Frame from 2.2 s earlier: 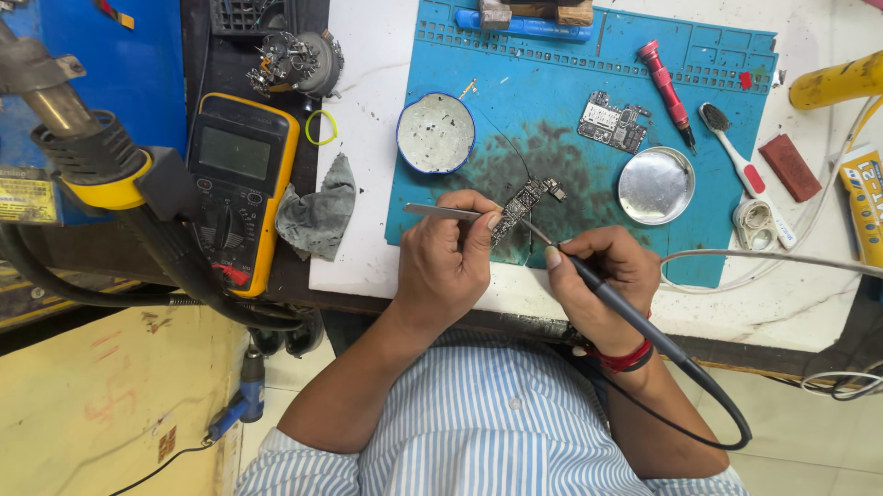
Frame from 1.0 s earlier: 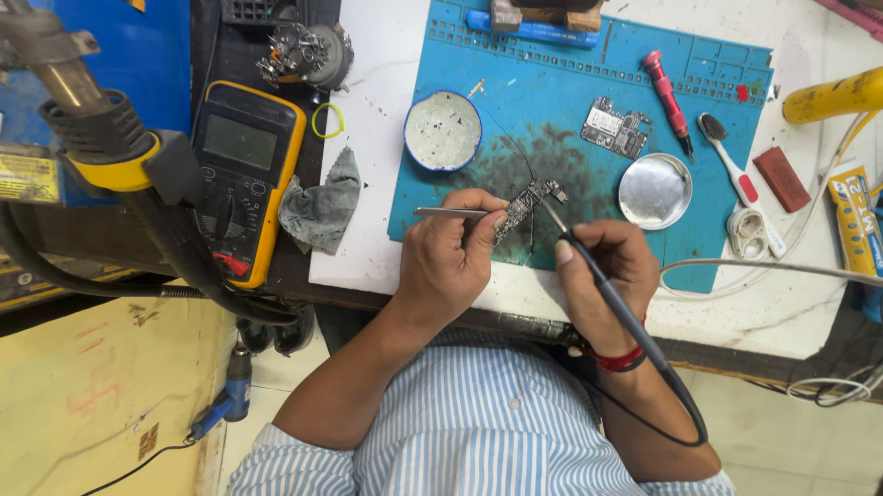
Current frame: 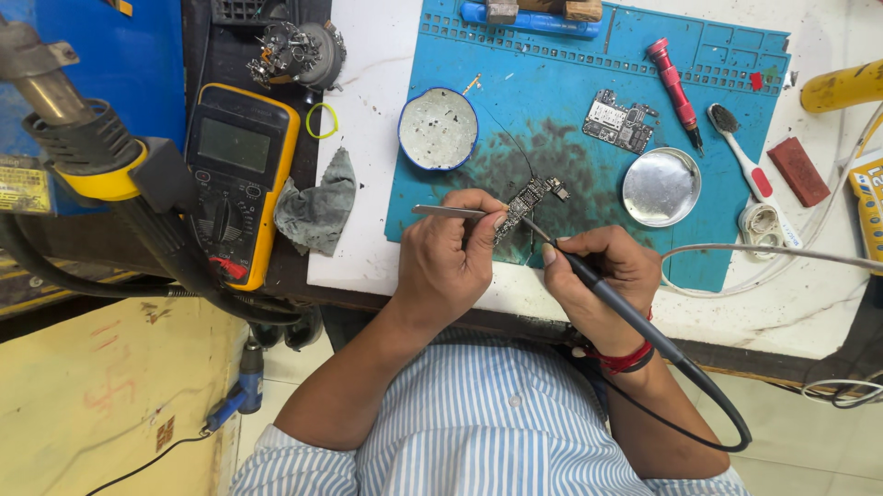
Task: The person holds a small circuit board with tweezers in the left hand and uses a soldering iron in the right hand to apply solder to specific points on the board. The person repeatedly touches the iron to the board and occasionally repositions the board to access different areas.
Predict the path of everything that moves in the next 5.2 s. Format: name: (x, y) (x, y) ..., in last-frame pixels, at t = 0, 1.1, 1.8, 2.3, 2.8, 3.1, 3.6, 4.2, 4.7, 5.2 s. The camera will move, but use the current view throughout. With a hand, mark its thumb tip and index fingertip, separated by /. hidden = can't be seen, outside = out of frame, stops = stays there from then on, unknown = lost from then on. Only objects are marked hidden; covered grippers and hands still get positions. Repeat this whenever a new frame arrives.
metal tweezers: (461, 212) (468, 219) (468, 216) (467, 214) (467, 213) (468, 213) (468, 213) (472, 195) stops
long narrow circuit board: (524, 204) (530, 209) (530, 207) (529, 205) (529, 203) (529, 204) (529, 204) (535, 190) stops
left hand: (501, 214)/(490, 211) (509, 221)/(496, 218) (507, 219)/(494, 217) (506, 216)/(495, 213) (507, 214)/(495, 212) (507, 216)/(494, 213) (507, 215)/(494, 215) (509, 197)/(499, 194) stops

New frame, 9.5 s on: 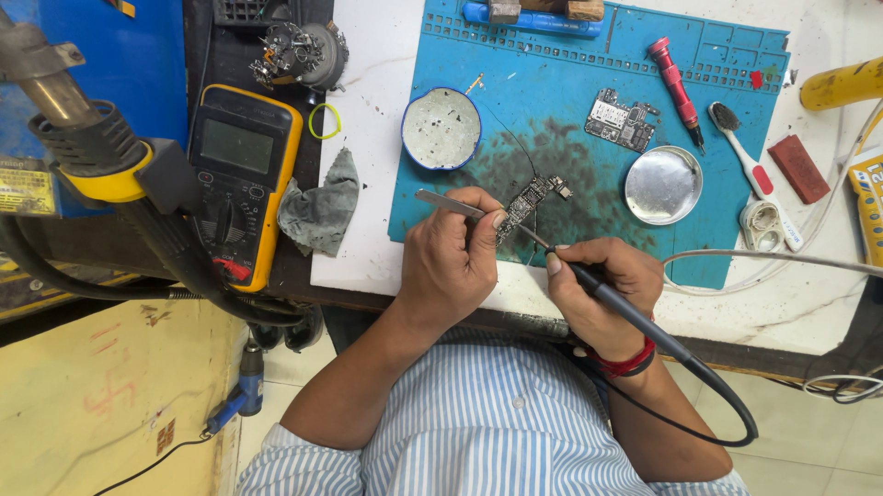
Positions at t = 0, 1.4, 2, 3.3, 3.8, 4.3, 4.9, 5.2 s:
dark grey soldering iron: (604, 291) (543, 254) (583, 259) (588, 294) (588, 294) (588, 294) (588, 293) (591, 277)
metal tweezers: (462, 208) (432, 201) (437, 204) (454, 210) stops
long narrow circuit board: (527, 203) (510, 212) (522, 223) stops
left hand: (498, 213)/(486, 209) (476, 199)/(471, 193) (482, 202)/(475, 196) (492, 211)/(481, 207) stops
right hand: (555, 258)/(564, 253) (540, 233)/(527, 187) (545, 249)/(579, 204) (540, 259)/(554, 253) (540, 256)/(555, 252) (541, 258)/(556, 255) (543, 256)/(555, 254) (557, 241)/(576, 230)

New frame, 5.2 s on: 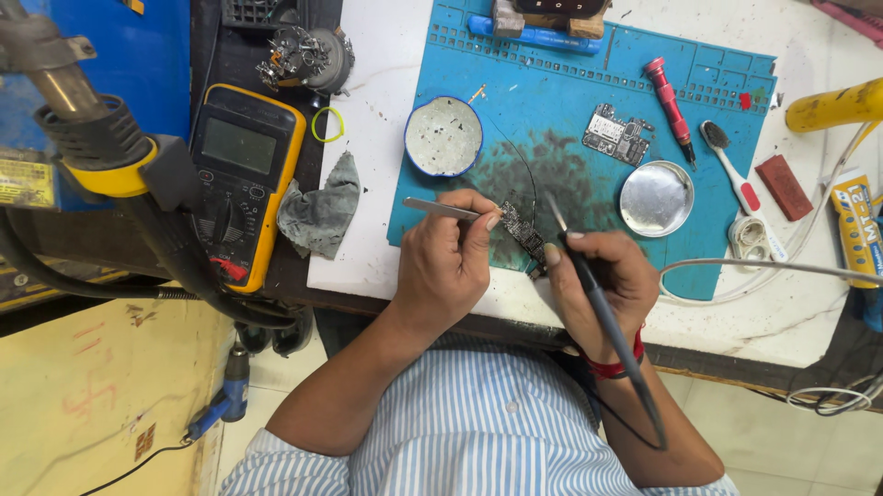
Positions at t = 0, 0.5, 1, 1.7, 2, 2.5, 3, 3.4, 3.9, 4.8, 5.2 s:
dark grey soldering iron: (590, 285) (595, 300) (588, 300) (557, 264) (538, 252) (598, 306) (573, 326) stops
metal tweezers: (453, 212) (459, 211) (460, 214) (455, 209) (420, 208) (444, 210) (459, 221) stops
long narrow circuit board: (523, 234) (525, 234) (522, 235) (523, 227) (507, 222) (523, 220) stops
left hand: (494, 212)/(483, 207) (494, 213)/(486, 208) (493, 215)/(486, 210) (488, 210)/(482, 204) (465, 205)/(459, 193) (489, 216)/(482, 208) (495, 227)/(487, 221) stops
right hand: (557, 249)/(576, 238) (552, 261)/(561, 262) (544, 262)/(553, 261) (520, 248)/(540, 219) (533, 234)/(515, 202) (565, 277)/(573, 259) (535, 291)/(552, 286) (536, 293)/(553, 288) (534, 293)/(550, 286) (537, 288)/(551, 285) (538, 288)/(551, 282)

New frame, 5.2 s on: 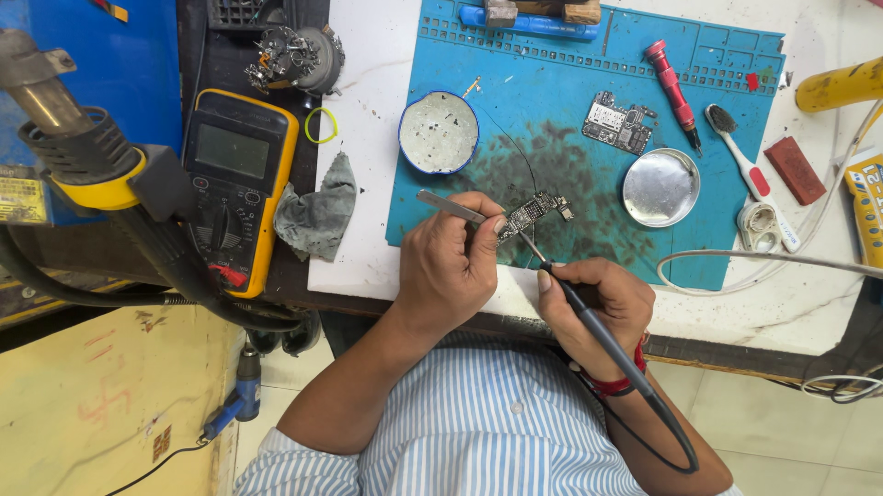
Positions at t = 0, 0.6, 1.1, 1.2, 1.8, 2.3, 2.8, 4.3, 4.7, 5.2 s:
dark grey soldering iron: (582, 311) (585, 312) (563, 288) (561, 274) (607, 295) (602, 302) (602, 302) (549, 251) (588, 276) (589, 306)
metal tweezers: (462, 211) (462, 208) (457, 204) (459, 203) (465, 218) (466, 222) (464, 222) (395, 219) (428, 214) (455, 216)
long narrow circuit board: (527, 214) (527, 213) (525, 210) (524, 207) (522, 215) (522, 217) (521, 217) (512, 213) (515, 228) (514, 232)
left hand: (498, 217)/(489, 212) (498, 214)/(490, 209) (493, 208)/(483, 203) (495, 205)/(484, 198) (501, 222)/(495, 216) (502, 225)/(494, 219) (502, 225)/(493, 219) (437, 215)/(428, 199) (479, 212)/(471, 201) (498, 217)/(487, 216)
right hand: (544, 277)/(558, 271) (548, 275)/(561, 269) (539, 253)/(539, 226) (539, 245)/(539, 215) (562, 267)/(581, 259) (553, 269)/(571, 266) (553, 268)/(571, 265) (531, 228)/(533, 191) (543, 248)/(573, 215) (548, 272)/(564, 271)

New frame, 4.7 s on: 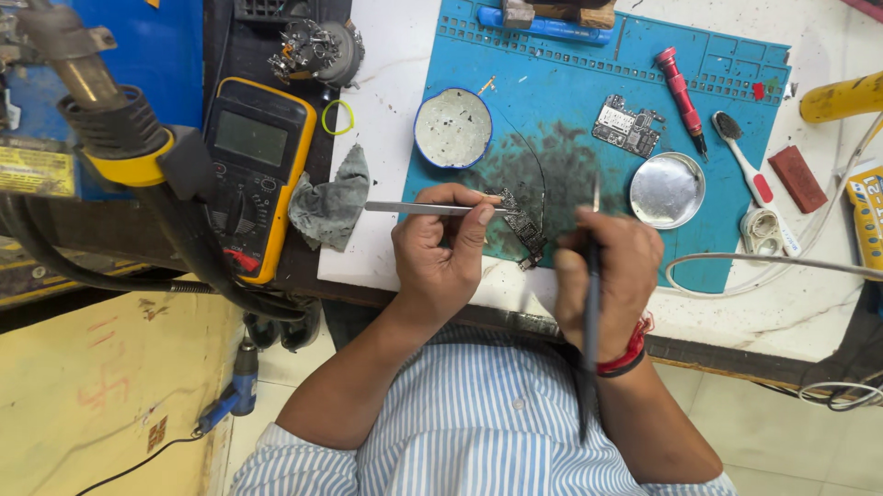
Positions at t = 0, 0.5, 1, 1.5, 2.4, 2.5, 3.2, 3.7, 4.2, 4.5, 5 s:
dark grey soldering iron: (593, 276) (593, 307) (590, 308) (589, 309) (590, 307) stops
metal tweezers: (436, 209) (464, 212) stops
left hand: (487, 210)/(479, 199) (505, 215)/(495, 214) stops
right hand: (549, 248)/(580, 215) (552, 273)/(568, 272) (546, 273)/(562, 270) (546, 273)/(561, 271) (548, 270)/(563, 267) (547, 270)/(562, 267) (547, 268)/(562, 265) stops

